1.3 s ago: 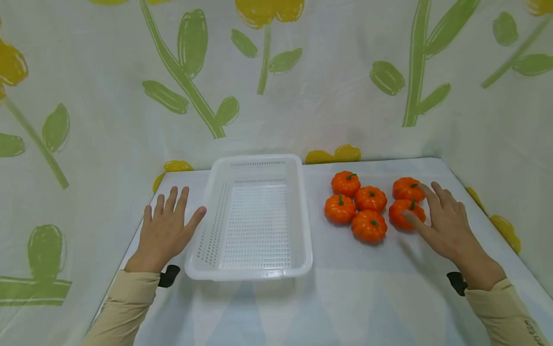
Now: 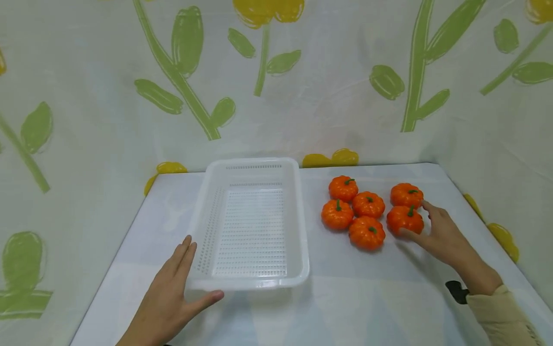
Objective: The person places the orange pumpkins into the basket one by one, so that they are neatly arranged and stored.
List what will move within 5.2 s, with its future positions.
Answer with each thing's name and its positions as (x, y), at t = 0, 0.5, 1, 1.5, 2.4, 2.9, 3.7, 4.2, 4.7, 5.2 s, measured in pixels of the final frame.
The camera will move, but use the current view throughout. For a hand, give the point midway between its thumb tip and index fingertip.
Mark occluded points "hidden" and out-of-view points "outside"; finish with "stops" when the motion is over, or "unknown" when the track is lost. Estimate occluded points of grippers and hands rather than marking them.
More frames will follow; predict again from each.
small orange pumpkin: (404, 221) (405, 219) (403, 220) (395, 202) (300, 178) (249, 153) (229, 177) (231, 190) stops
left hand: (203, 268) (196, 260) stops
right hand: (410, 217) (406, 221) (405, 220) (396, 205) (301, 177) (248, 153) (226, 177) (229, 191) (229, 194) (228, 187)

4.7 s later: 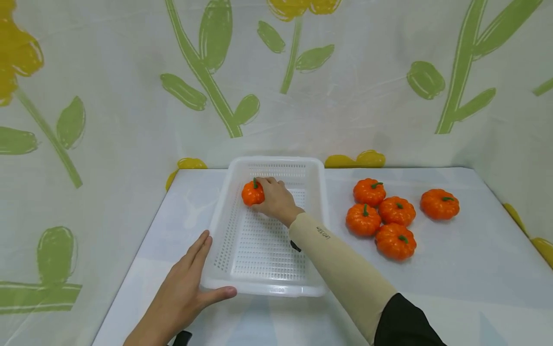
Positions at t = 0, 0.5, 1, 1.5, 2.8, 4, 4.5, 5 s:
small orange pumpkin: (440, 204) (440, 204) (440, 204) (440, 204) (440, 204) (442, 206) (440, 193) (422, 182)
right hand: (251, 193) (251, 187) (260, 175) (344, 166) (451, 204) (443, 204) (439, 192) (422, 180)

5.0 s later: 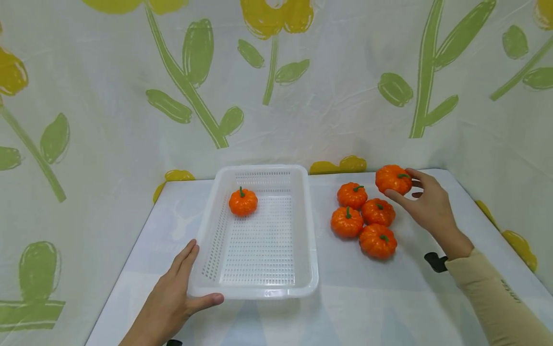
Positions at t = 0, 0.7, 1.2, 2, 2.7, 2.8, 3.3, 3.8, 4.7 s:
small orange pumpkin: (393, 181) (340, 173) (298, 182) (279, 187) (276, 197) (276, 198) stops
right hand: (397, 180) (342, 172) (300, 181) (278, 186) (275, 197) (275, 198) (274, 201) (271, 195) (299, 187)

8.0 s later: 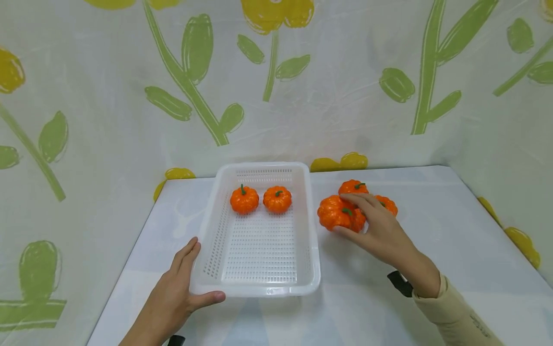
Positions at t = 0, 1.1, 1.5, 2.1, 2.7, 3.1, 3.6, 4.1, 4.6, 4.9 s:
small orange pumpkin: (336, 213) (242, 192) (230, 197) (233, 214) (235, 221) (237, 225) stops
right hand: (337, 215) (239, 192) (226, 196) (229, 212) (230, 220) (232, 225) (233, 225) (228, 218) (220, 207) (236, 199)

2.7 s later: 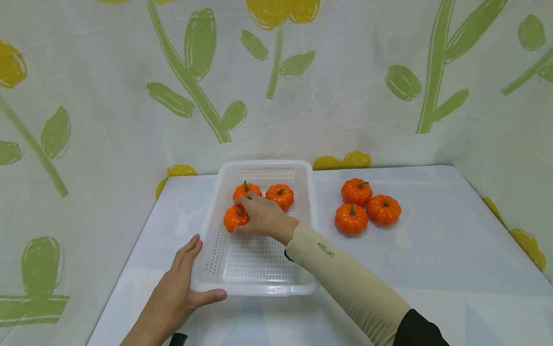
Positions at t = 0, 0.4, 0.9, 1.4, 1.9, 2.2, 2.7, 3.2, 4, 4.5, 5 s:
right hand: (232, 218) (235, 223) (235, 223) (230, 216) (223, 206) (238, 198) (289, 187) (343, 202) (385, 211) stops

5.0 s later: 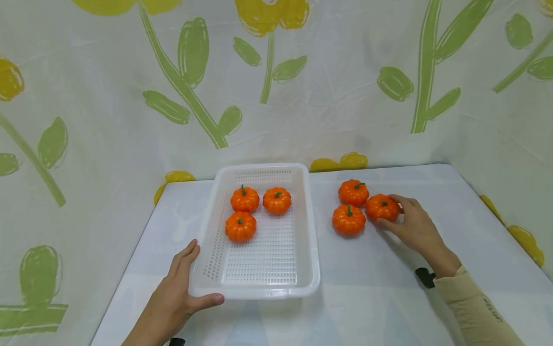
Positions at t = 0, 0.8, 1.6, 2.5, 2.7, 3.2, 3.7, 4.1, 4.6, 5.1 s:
small orange pumpkin: (382, 210) (371, 186) (307, 177) (272, 199) (269, 207) (270, 215) (272, 222) stops
right hand: (382, 211) (372, 186) (308, 178) (270, 199) (268, 207) (267, 215) (271, 222) (272, 223) (270, 221) (282, 197)

